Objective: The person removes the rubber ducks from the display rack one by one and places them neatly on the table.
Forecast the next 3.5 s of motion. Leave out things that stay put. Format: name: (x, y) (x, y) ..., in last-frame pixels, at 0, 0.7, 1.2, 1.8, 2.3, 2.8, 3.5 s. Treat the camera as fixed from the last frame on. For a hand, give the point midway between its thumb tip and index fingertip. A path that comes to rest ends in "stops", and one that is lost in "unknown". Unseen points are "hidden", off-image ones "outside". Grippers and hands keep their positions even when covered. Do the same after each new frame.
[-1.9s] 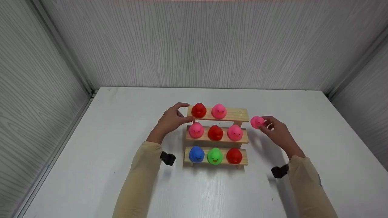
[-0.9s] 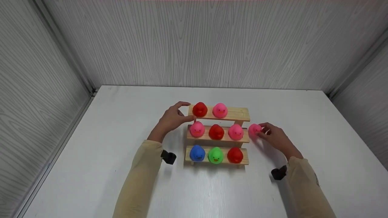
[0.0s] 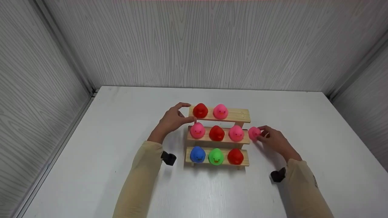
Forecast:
right hand: (253, 131) (255, 128) (258, 122) (259, 113) (257, 110) (251, 107) (243, 105)

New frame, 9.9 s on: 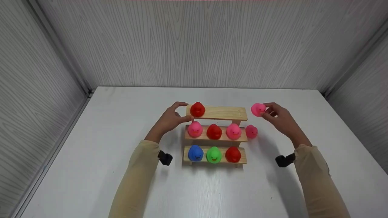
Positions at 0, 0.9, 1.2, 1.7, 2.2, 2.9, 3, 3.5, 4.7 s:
pink rubber duck: (258, 110) (268, 117) (267, 119) (267, 125) (266, 129) (265, 132) stops
right hand: (259, 107) (268, 114) (268, 117) (267, 122) (266, 126) (265, 129) (265, 129) (265, 130) (265, 114)

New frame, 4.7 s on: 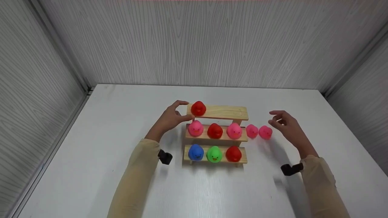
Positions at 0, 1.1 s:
right hand: (266, 114) (238, 104)

